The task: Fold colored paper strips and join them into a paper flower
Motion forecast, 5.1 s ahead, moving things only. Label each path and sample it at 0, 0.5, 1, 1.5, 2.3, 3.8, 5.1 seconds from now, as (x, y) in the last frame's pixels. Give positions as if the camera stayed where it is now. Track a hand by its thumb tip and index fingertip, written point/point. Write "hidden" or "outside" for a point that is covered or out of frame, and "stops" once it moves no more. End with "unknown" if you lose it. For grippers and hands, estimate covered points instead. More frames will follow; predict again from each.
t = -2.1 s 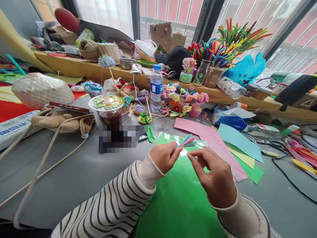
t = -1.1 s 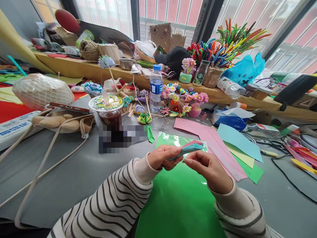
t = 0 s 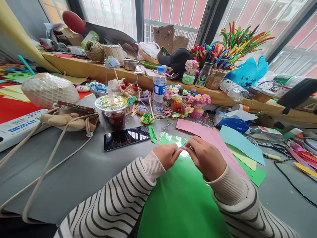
folded pink and blue paper bundle: (182, 147) (183, 138) (186, 138) (191, 148) (185, 154) (185, 140) (191, 173)
left hand: (182, 151)/(175, 156) (179, 145)/(175, 152) (181, 145)/(177, 154) (183, 148)/(177, 161) (181, 157)/(172, 163) (179, 140)/(178, 153) (187, 168)/(173, 175)
right hand: (186, 147)/(187, 150) (188, 149)/(187, 151) (186, 150)/(187, 155) (184, 155)/(184, 158) (184, 148)/(185, 151) (184, 150)/(185, 154) (181, 163)/(184, 165)

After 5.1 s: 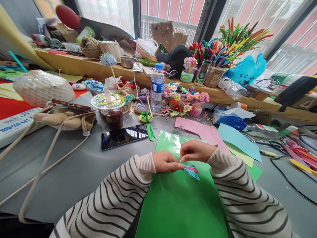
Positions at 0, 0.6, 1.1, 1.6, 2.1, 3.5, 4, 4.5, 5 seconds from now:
folded pink and blue paper bundle: (190, 171) (176, 136) (178, 130) (181, 142) (191, 168) (190, 160) (176, 141) stops
large pink paper sheet: (214, 137) (214, 137) (214, 137) (214, 137) (214, 137) (214, 137) (214, 137) (214, 137) (216, 146)
left hand: (186, 166)/(172, 173) (174, 142)/(170, 150) (172, 133)/(172, 145) (176, 140)/(171, 154) (186, 165)/(174, 173) (183, 156)/(187, 161) (171, 144)/(173, 143) stops
right hand: (180, 161)/(182, 163) (176, 138)/(178, 141) (176, 141)/(177, 146) (179, 148)/(179, 149) (181, 159)/(183, 162) (188, 135)/(188, 137) (216, 155)/(216, 154) (212, 154)/(210, 148) (212, 149)/(212, 142)

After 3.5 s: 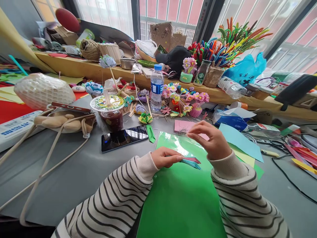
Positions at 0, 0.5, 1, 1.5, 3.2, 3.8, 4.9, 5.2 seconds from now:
folded pink and blue paper bundle: (190, 161) (176, 142) (176, 143) (176, 142) (176, 143) (181, 143) (181, 146) (181, 147)
small metal scissors: hidden hidden hidden hidden (217, 149) (217, 149) (215, 142) (215, 140)
large pink paper sheet: (204, 136) (204, 136) (204, 136) (219, 147) hidden (226, 135) (231, 135) (231, 135)
light blue paper sheet: (241, 141) (241, 141) (241, 141) (241, 141) hidden (251, 136) stops
left hand: (183, 157)/(187, 162) (171, 145)/(173, 143) (171, 146)/(173, 143) (171, 145)/(172, 143) (171, 145)/(172, 145) (174, 142)/(177, 146) (176, 147)/(176, 150) (176, 147)/(176, 150)
right hand: (188, 136)/(187, 139) (217, 155)/(216, 154) (212, 155)/(210, 149) (213, 150)/(213, 142) unknown

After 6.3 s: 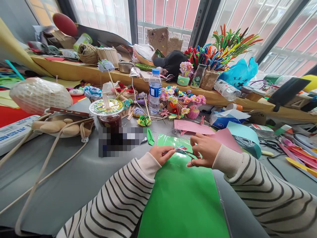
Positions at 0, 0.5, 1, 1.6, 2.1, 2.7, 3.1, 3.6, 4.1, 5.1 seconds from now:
right hand: (187, 166)/(198, 160) (185, 166)/(196, 160) (186, 165)/(195, 159) (187, 164)/(196, 159) (188, 163)/(197, 160) (187, 166)/(198, 162) (186, 166)/(198, 163) (186, 167)/(198, 164) (186, 166)/(200, 170) (186, 166)/(200, 170)

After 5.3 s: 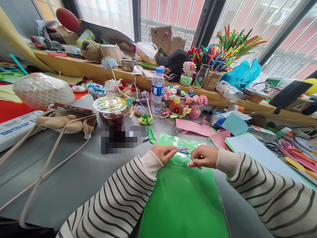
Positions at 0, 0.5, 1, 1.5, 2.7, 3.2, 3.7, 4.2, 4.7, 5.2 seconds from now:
small metal scissors: (189, 157) (190, 160) (191, 159) (192, 159) (196, 160) (193, 159) (191, 157) (195, 150) (196, 142) (196, 142)
right hand: (187, 165)/(201, 171) (185, 164)/(200, 169) (186, 164)/(200, 168) (185, 164)/(200, 170) (191, 166)/(206, 169) (188, 165)/(203, 168) (187, 165)/(203, 168) (193, 157)/(203, 163) (198, 146)/(198, 141) (184, 157)/(183, 152)

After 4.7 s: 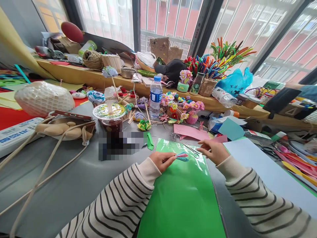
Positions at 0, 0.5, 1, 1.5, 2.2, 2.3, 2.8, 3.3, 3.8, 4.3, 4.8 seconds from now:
folded pink and blue paper bundle: (182, 157) (184, 159) (180, 160) (183, 159) (179, 157) (179, 158) (181, 157) (181, 158) (178, 159) (185, 169) (184, 161)
left hand: (176, 158)/(178, 156) (178, 160)/(180, 160) (179, 164)/(181, 160) (177, 163)/(181, 160) (176, 162)/(174, 166) (177, 162)/(174, 166) (177, 162)/(178, 161) (178, 162)/(180, 160) (177, 163)/(178, 163) (181, 168)/(180, 173) (176, 160)/(180, 174)
right hand: (196, 152)/(196, 147) (182, 163)/(181, 158) (183, 162)/(182, 160) (181, 162)/(180, 157) (173, 157)/(175, 158) (173, 157)/(175, 159) (176, 153)/(178, 156) (176, 159)/(178, 157) (176, 156)/(178, 158) (175, 159)/(177, 163) (179, 156)/(180, 161)

